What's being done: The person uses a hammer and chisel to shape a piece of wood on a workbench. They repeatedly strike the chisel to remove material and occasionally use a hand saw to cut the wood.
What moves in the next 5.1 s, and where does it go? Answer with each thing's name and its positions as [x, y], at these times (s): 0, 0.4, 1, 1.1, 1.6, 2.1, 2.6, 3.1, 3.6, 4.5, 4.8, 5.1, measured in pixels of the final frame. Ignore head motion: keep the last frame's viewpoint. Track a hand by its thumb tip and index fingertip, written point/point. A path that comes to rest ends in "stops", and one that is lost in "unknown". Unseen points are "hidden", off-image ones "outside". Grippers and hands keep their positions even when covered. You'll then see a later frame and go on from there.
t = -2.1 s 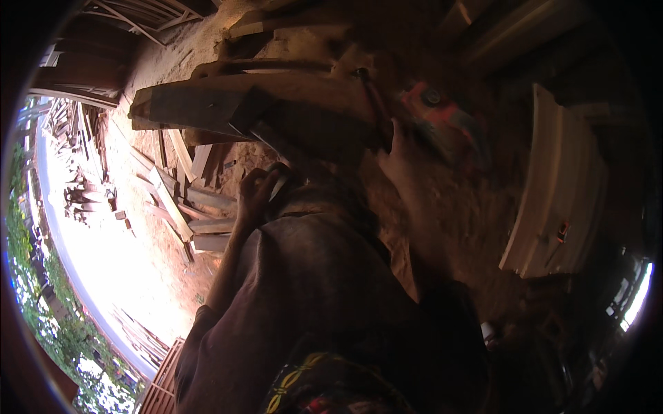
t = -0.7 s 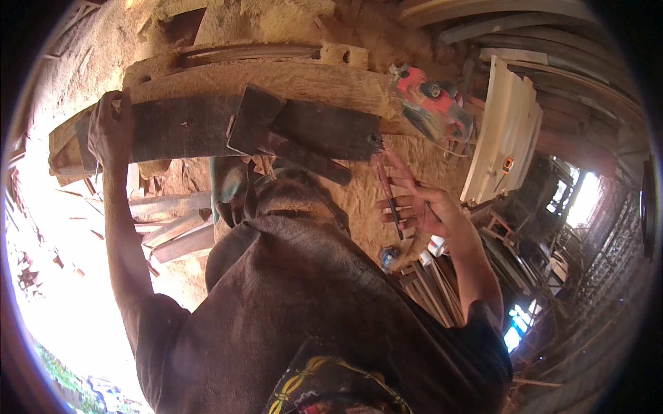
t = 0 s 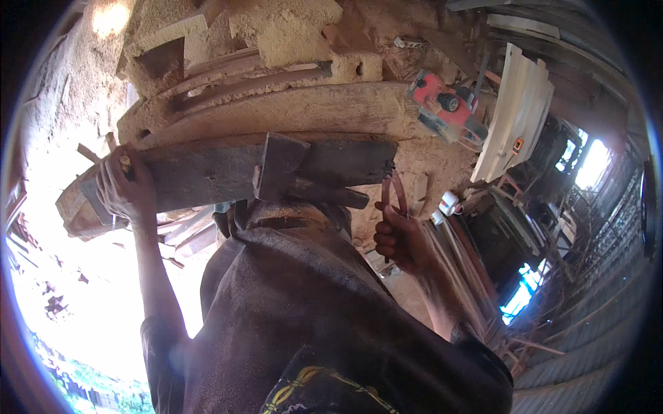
red-handled pincers: [394, 195] [373, 201] [395, 196] [398, 196] [373, 201] [395, 191] [421, 176] [420, 170] [422, 167] [425, 161] [420, 161] [414, 154]
yellow and black screwdriver: [125, 169] [126, 174] [125, 159] [126, 158] [125, 168] [127, 157] [127, 153] [128, 155] [121, 167] [122, 153] [115, 162] [111, 160]
left hand: [129, 146]/[123, 147] [126, 148]/[120, 150] [131, 137]/[125, 137] [132, 137]/[125, 137] [128, 144]/[123, 148] [132, 135]/[124, 135] [131, 133]/[124, 134] [132, 136]/[125, 136] [125, 146]/[117, 146] [127, 138]/[118, 135] [119, 145]/[112, 144] [116, 143]/[109, 143]
right hand: [388, 208]/[379, 207] [355, 209]/[356, 209] [393, 207]/[383, 207] [401, 205]/[390, 207] [355, 209]/[354, 217] [386, 206]/[380, 201] [434, 196]/[438, 165] [437, 193]/[440, 165] [437, 177]/[435, 162] [446, 166]/[448, 150] [429, 163]/[430, 149] [425, 162]/[426, 146]

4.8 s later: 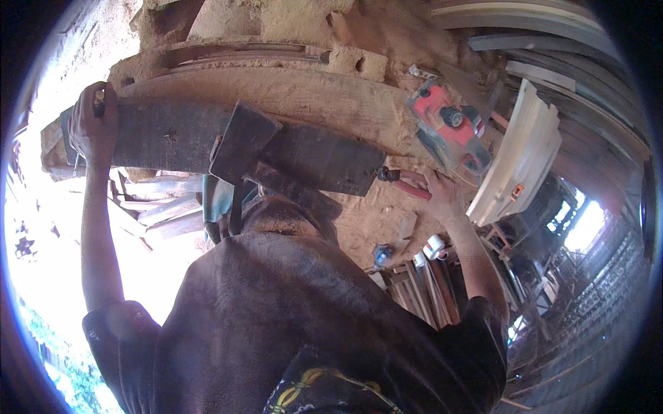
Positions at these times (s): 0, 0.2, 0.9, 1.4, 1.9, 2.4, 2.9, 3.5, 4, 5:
red-handled pincers: [411, 183] [408, 176] [415, 173] [411, 172] [425, 180] [388, 203] [390, 202] [351, 202] [343, 217] [317, 208]
yellow and black screwdriver: [98, 103] [95, 101] [106, 95] [99, 94] [109, 87] [108, 94] [109, 100] [112, 102] [119, 88] [187, 206]
left hand: [107, 88]/[101, 85] [105, 85]/[99, 83] [114, 81]/[108, 77] [109, 80]/[102, 77] [117, 75]/[110, 70] [115, 81]/[109, 77] [116, 85]/[111, 83] [120, 86]/[115, 82] [127, 76]/[120, 74] [195, 164]/[200, 162]
right hand: [421, 186]/[425, 171] [417, 185]/[421, 168] [439, 181]/[441, 170] [420, 175]/[427, 156] [425, 192]/[432, 173] [387, 215]/[381, 213] [393, 205]/[383, 217] [346, 188]/[345, 194] [345, 207]/[336, 210] [312, 182]/[322, 145]

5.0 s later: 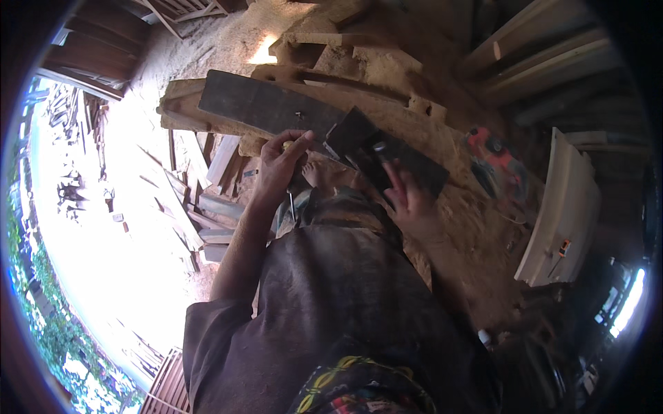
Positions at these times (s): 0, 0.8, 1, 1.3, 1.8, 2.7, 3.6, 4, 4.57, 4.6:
red-handled pincers: [396, 180] hidden hidden hidden hidden hidden [446, 157] stops
yellow and black screwdriver: [289, 171] [375, 186] [396, 190] [424, 196] [437, 223] [518, 395] [270, 155] [275, 197] hidden hidden
left hand: [311, 137]/[312, 142] [393, 185]/[396, 172] [411, 200]/[413, 190] [422, 216]/[428, 210] [433, 249]/[438, 243] outside [301, 142]/[299, 129] [292, 186]/[287, 178] [297, 173]/[290, 155] [294, 169]/[288, 150]
right hand: [388, 191]/[399, 164] [434, 177]/[448, 160] [404, 206]/[416, 193] [375, 219]/[387, 215] [415, 336]/[417, 331] [387, 244]/[381, 241] [388, 199]/[406, 180] [376, 188]/[380, 160] [409, 177]/[417, 156] [412, 174]/[420, 155]

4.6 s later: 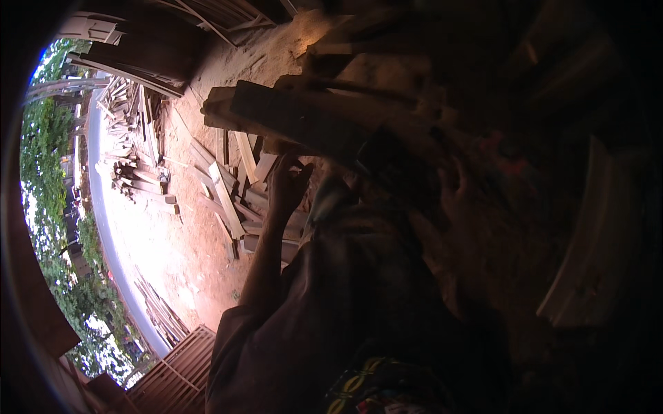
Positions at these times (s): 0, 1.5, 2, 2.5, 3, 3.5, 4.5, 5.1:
red-handled pincers: [454, 161] [379, 150] [364, 129] [411, 174] [387, 168] [390, 140] [396, 149] [384, 141]
yellow and black screwdriver: hidden [278, 91] [275, 86] [272, 88] [262, 89] [269, 83] stops
left hand: [308, 167]/[303, 150] [281, 87]/[277, 76] [276, 81]/[274, 77] [274, 82]/[273, 80] [267, 80]/[267, 80] stops
right hand: [429, 182]/[439, 162] [353, 158]/[371, 147] [323, 130]/[345, 131] [377, 177]/[393, 178] [355, 168]/[375, 164] [345, 138]/[375, 139] [351, 147]/[381, 142] [340, 135]/[370, 138]

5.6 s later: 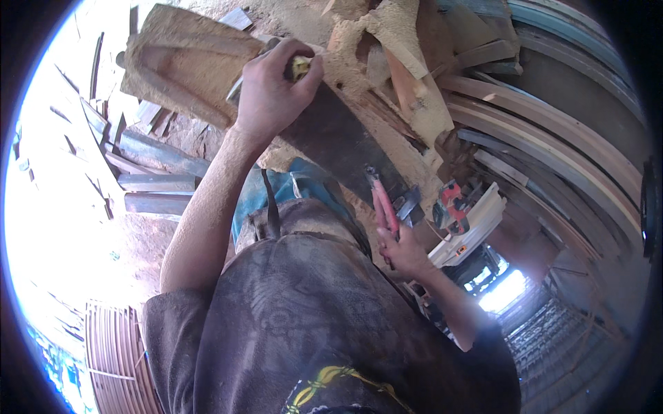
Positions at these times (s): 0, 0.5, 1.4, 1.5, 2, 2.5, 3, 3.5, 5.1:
red-handled pincers: [383, 204] [370, 202] [370, 198] [380, 198] [384, 201] [370, 197] [348, 194] [360, 181] [381, 193]
yellow and black screwdriver: [298, 68] [290, 63] [293, 54] [295, 53] [288, 57] [285, 57] [266, 55] [267, 39] [290, 45]
left hand: [322, 62]/[311, 55] [315, 58]/[305, 54] [316, 49]/[305, 44] [318, 49]/[307, 47] [313, 49]/[302, 46] [307, 49]/[299, 52] [295, 45]/[287, 49] [299, 33]/[289, 38] [316, 41]/[305, 43]
right hand: [378, 233]/[380, 231] [364, 224]/[363, 219] [362, 217]/[366, 209] [378, 221]/[382, 208] [380, 222]/[391, 217] [369, 216]/[375, 209] [351, 210]/[357, 204] [355, 205]/[362, 203] [380, 214]/[385, 201]

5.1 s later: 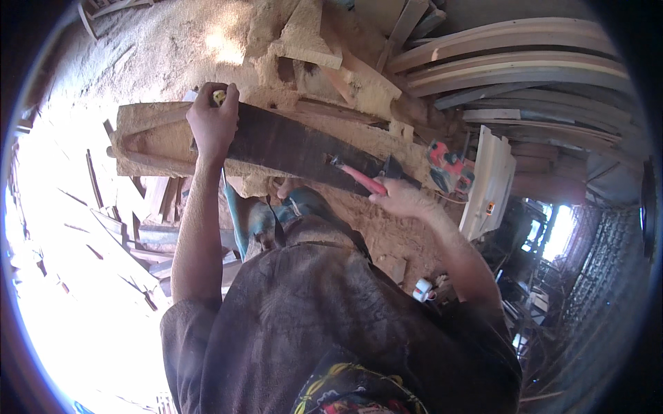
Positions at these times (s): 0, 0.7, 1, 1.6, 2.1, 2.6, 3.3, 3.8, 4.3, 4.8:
red-handled pincers: [364, 180] [373, 168] [370, 170] [349, 198] [342, 218] [380, 280] [372, 288] [397, 258] [425, 237] [431, 221]
yellow and black screwdriver: [219, 98] [225, 104] [224, 102] [218, 102] [217, 104] [257, 168] [335, 197] [381, 216] [421, 240] [416, 232]
left hand: [233, 86]/[229, 91] [235, 90]/[230, 94] [234, 88]/[228, 92] [232, 88]/[229, 92] [236, 96]/[228, 98] [279, 165]/[271, 165] [343, 202]/[337, 198] [386, 221]/[385, 214] [415, 277]/[425, 271] [382, 236]/[381, 229]
right hand: [371, 199]/[373, 186] [394, 180]/[401, 172] [384, 184]/[392, 172] [341, 214]/[348, 204] [337, 234]/[339, 227] [384, 283]/[376, 278] [371, 284]/[367, 279] [389, 263]/[382, 259] [420, 250]/[418, 232] [418, 237]/[416, 222]

